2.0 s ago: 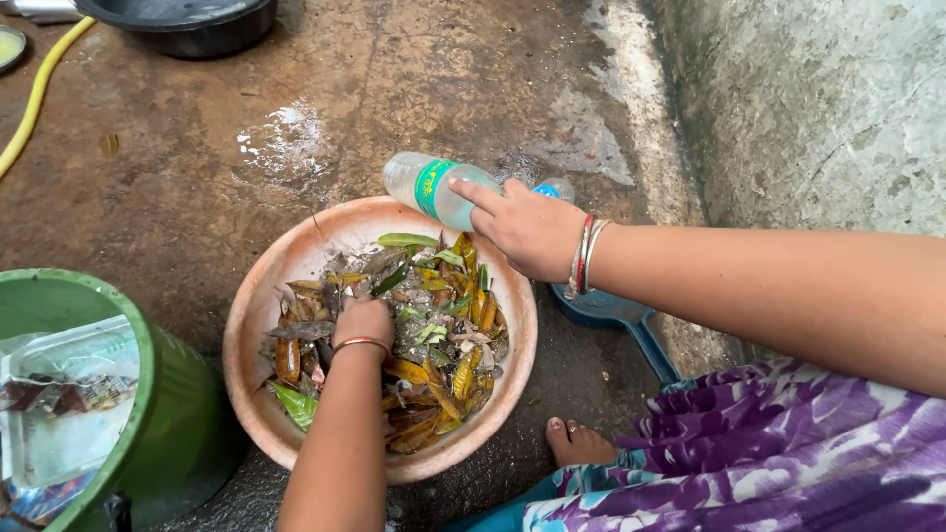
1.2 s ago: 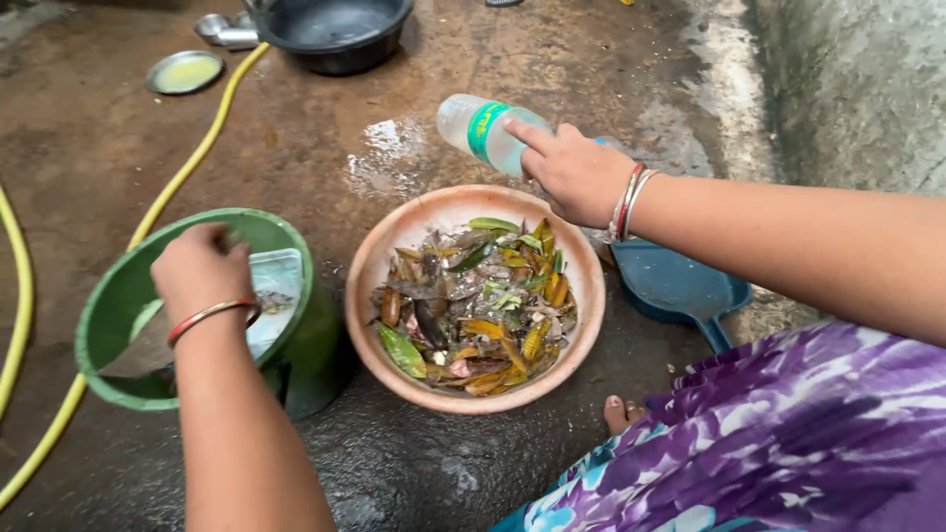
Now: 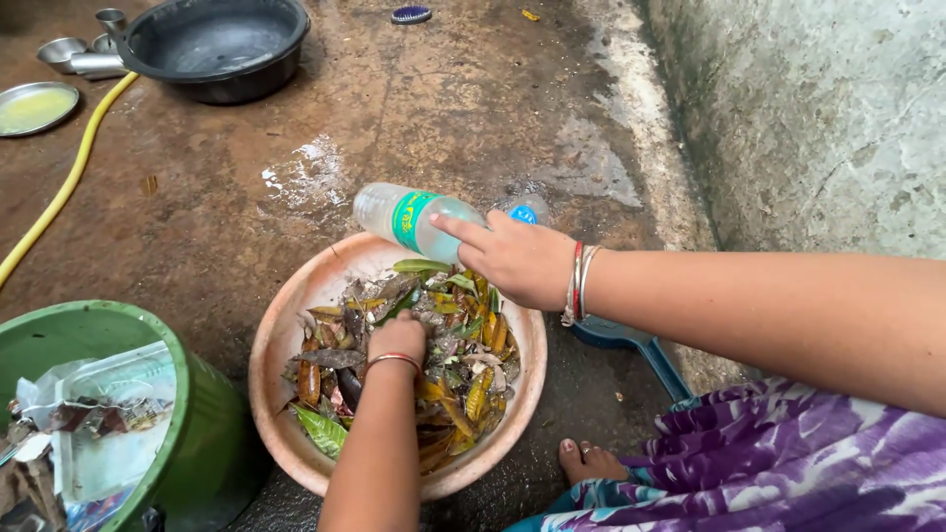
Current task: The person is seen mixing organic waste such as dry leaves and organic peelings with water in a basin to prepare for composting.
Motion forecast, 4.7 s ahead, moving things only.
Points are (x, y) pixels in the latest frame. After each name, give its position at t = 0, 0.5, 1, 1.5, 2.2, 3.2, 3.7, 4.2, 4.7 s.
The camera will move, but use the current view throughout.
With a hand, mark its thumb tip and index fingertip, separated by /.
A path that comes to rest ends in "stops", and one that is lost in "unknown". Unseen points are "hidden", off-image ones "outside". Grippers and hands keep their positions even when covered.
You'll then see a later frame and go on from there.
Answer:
plastic bottle with green label: (418, 222) (406, 196) (385, 202) (420, 202) (431, 205) (407, 222) (407, 218) (376, 208) (361, 257)
plastic bottle with blue label: (525, 213) (530, 197) (515, 201) (537, 202) (534, 208) (520, 215) (527, 216) (507, 229) (487, 242)
pile of dry leaves and peelings: (414, 362) (416, 385) (416, 385) (419, 365) (409, 364) (425, 366) (424, 387) (424, 387) (430, 375)
small green scrap: hidden (218, 298) (121, 338) hidden hidden hidden hidden hidden hidden
left hand: (418, 336)/(427, 338) (242, 314)/(227, 321) (158, 353)/(152, 353) (348, 347)/(312, 325) (479, 356)/(466, 325) (344, 416)/(339, 396) (311, 377)/(314, 376) (135, 395)/(102, 376) (344, 409)/(349, 407)
right hand: (488, 267)/(474, 255) (487, 248)/(462, 230) (465, 251)/(444, 234) (496, 253)/(477, 237) (497, 255)/(483, 237) (481, 269)/(463, 254) (485, 270)/(465, 249) (467, 263)/(443, 241) (453, 301)/(417, 280)

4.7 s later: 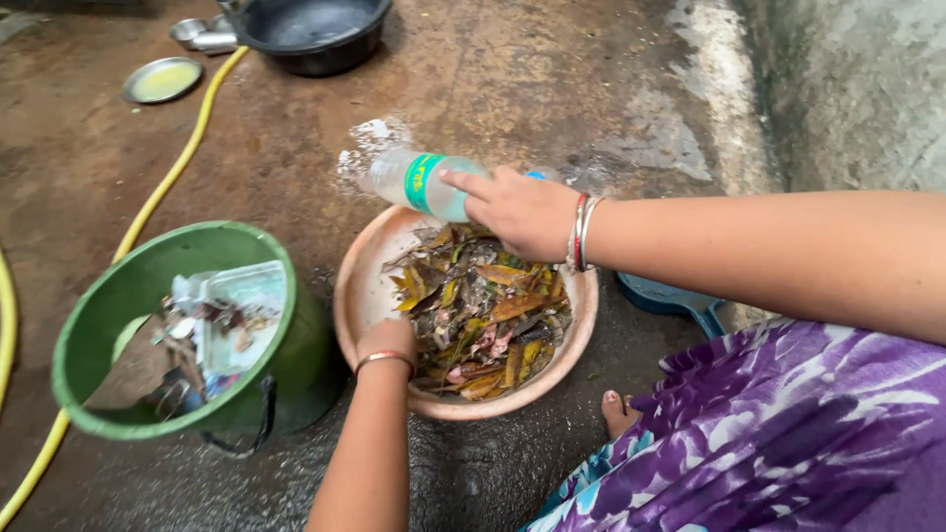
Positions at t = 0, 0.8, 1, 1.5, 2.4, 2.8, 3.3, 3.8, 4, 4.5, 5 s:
plastic bottle with green label: (427, 183) (415, 169) (429, 141) (433, 170) (444, 189) (439, 178) (448, 181) (444, 168) (450, 166) (444, 177) (460, 189)
plastic bottle with blue label: (540, 176) (534, 156) (552, 138) (547, 160) (548, 176) (547, 168) (557, 168) (562, 159) (566, 160) (559, 169) (570, 180)
left hand: (399, 336)/(403, 336) (408, 296)/(399, 274) (292, 249)/(271, 225) (371, 272)/(377, 270) (408, 296)/(402, 299) (423, 356)/(433, 345) (409, 320)/(411, 313) (210, 266)/(196, 260) (170, 301)/(141, 296) (433, 346)/(426, 334) (449, 355)/(426, 333)
right hand: (505, 229)/(474, 207) (493, 219)/(467, 196) (512, 198)/(491, 179) (508, 216)/(489, 196) (520, 231)/(500, 218) (517, 223)/(497, 207) (520, 222)/(502, 206) (518, 214)/(502, 199) (523, 216)/(506, 203) (515, 221)/(499, 205) (533, 230)/(508, 214)

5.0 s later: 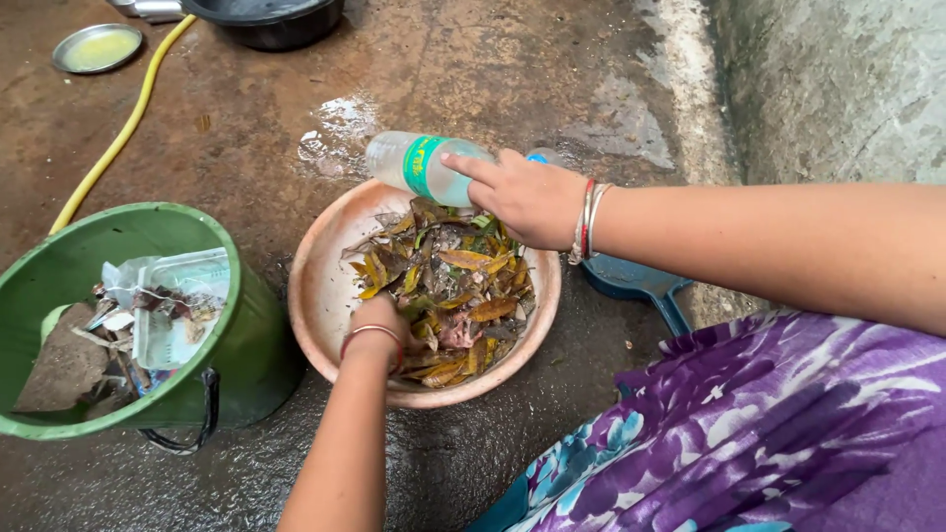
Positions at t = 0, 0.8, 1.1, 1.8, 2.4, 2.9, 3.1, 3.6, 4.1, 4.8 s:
plastic bottle with green label: (427, 166) (482, 159) (474, 148) (489, 129) (485, 148) (481, 133) (484, 125) (476, 144) (482, 146) (467, 138)
plastic bottle with blue label: (541, 158) (543, 205) (537, 195) (549, 184) (587, 151) (583, 141) (544, 186) (578, 150) (583, 151) (570, 145)
pile of dry leaves and peelings: (443, 293) (445, 280) (461, 283) (433, 275) (453, 284) stops
left hand: (418, 341)/(394, 319) (439, 269)/(386, 288) (431, 285)/(407, 279) (513, 286)/(473, 252) (392, 285)/(384, 264) (367, 276)/(370, 275) (429, 261)/(416, 246) (426, 307)/(420, 271) (443, 234)/(447, 231) (428, 250)/(418, 243)
right hand: (504, 210)/(477, 193) (553, 211)/(527, 184) (546, 201)/(524, 177) (559, 188)/(537, 159) (550, 199)/(528, 176) (547, 194)/(528, 169) (548, 192)/(531, 161) (539, 199)/(521, 173) (537, 202)/(528, 178) (531, 191)/(515, 172)

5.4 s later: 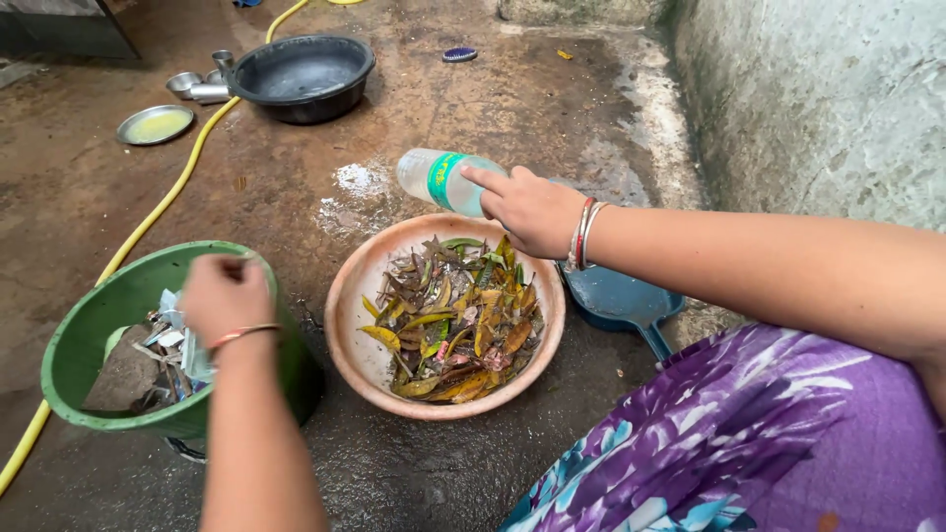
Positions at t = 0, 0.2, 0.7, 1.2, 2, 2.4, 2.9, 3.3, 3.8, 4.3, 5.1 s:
plastic bottle with green label: (449, 179) (462, 182) (475, 200) (493, 199) (494, 211) (493, 205) (495, 201) (493, 204) (503, 206) (507, 204) (501, 198)
plastic bottle with blue label: (545, 210) (542, 218) (533, 237) (548, 237) (549, 246) (550, 241) (548, 237) (548, 241) (554, 243) (559, 243) (550, 236)
pile of dry leaves and peelings: (455, 319) (455, 319) (450, 303) (449, 307) (431, 305) (438, 306) (443, 307) (429, 303) (423, 307) (418, 303) (439, 306)
left hand: (251, 259)/(235, 266) (238, 281)/(221, 266) (518, 345)/(521, 329) (437, 331)/(447, 320) (471, 370)/(487, 357) (418, 313)/(426, 290) (401, 291)/(401, 270) (489, 338)/(492, 335) (477, 338)/(472, 331) (474, 326)/(477, 309) (435, 295)/(434, 291)
right hand: (512, 226)/(495, 213) (529, 228)/(509, 210) (532, 242)/(518, 227) (551, 246)/(534, 226) (549, 250)/(535, 234) (553, 246)/(534, 229) (555, 245)/(534, 224) (553, 246)/(535, 229) (561, 245)/(543, 230) (565, 244)/(546, 229) (549, 243)/(538, 225)

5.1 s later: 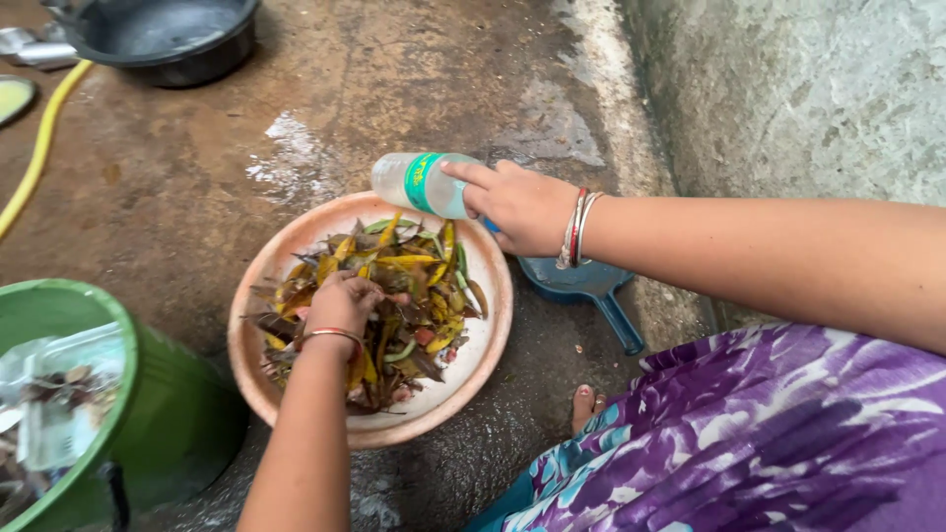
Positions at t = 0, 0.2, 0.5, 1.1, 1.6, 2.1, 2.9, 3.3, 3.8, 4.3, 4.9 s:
plastic bottle with green label: (427, 183) (410, 180) (376, 191) (336, 211) (337, 213) (355, 205) (361, 198) (372, 212) (390, 213) (393, 209) (382, 201)
plastic bottle with blue label: (491, 225) (477, 222) (447, 231) (414, 246) (413, 249) (428, 243) (433, 236) (440, 239) (449, 242) stops
pinkish onion peel: hidden (346, 293) (254, 280) (246, 297) (171, 284) (13, 416) stops
left hand: (373, 294)/(372, 289) (339, 298)/(345, 298) (234, 282)/(240, 279) (215, 300)/(223, 298) (147, 294)/(156, 285) (251, 296)/(245, 272) (372, 345)/(375, 337) (350, 281)/(360, 270) (335, 296)/(326, 285) (338, 275)/(342, 272) (340, 260)/(336, 262)
right hand: (492, 232)/(476, 212) (480, 229)/(461, 209) (457, 234)/(431, 217) (425, 249)/(395, 234) (427, 251)/(395, 236) (435, 242)/(409, 231) (441, 237)/(416, 226) (449, 244)/(420, 232) (464, 248)/(438, 237) (471, 247)/(444, 237) (465, 240)/(437, 231)

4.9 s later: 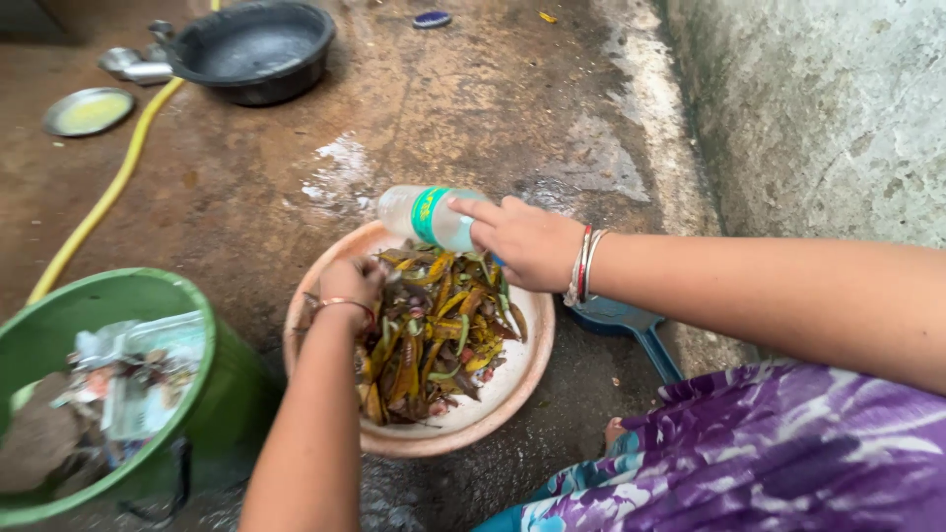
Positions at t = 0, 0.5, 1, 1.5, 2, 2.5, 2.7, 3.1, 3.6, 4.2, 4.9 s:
plastic bottle with green label: (433, 216) (356, 196) (348, 252) (489, 167) (508, 144) (506, 138) (515, 131) (507, 136) (512, 120) (469, 134) (428, 158)
plastic bottle with blue label: (498, 259) (456, 245) (401, 347) (500, 270) (515, 245) (512, 240) (512, 239) (505, 242) (501, 228) (470, 243) (442, 274)
pile of dry leaves and peelings: (429, 328) (429, 328) (429, 328) (414, 334) (401, 331) (416, 331) (420, 335) stops
left hand: (384, 270)/(379, 272) (146, 235)/(144, 246) (180, 278)/(174, 270) (380, 325)/(379, 318) (443, 333)/(404, 308) (415, 295)/(414, 288) (359, 315)/(313, 304) (441, 342)/(419, 309) (459, 306)/(455, 288) (340, 349)/(327, 331) (360, 359)/(342, 357)
right hand: (509, 259)/(483, 248) (431, 240)/(410, 206) (401, 284)/(413, 253) (517, 212)/(541, 194) (543, 198)/(561, 177) (542, 196)/(562, 174) (548, 196)/(570, 173) (542, 199)/(562, 176) (549, 187)/(571, 165) (508, 196)/(530, 170) (474, 220)/(494, 196)

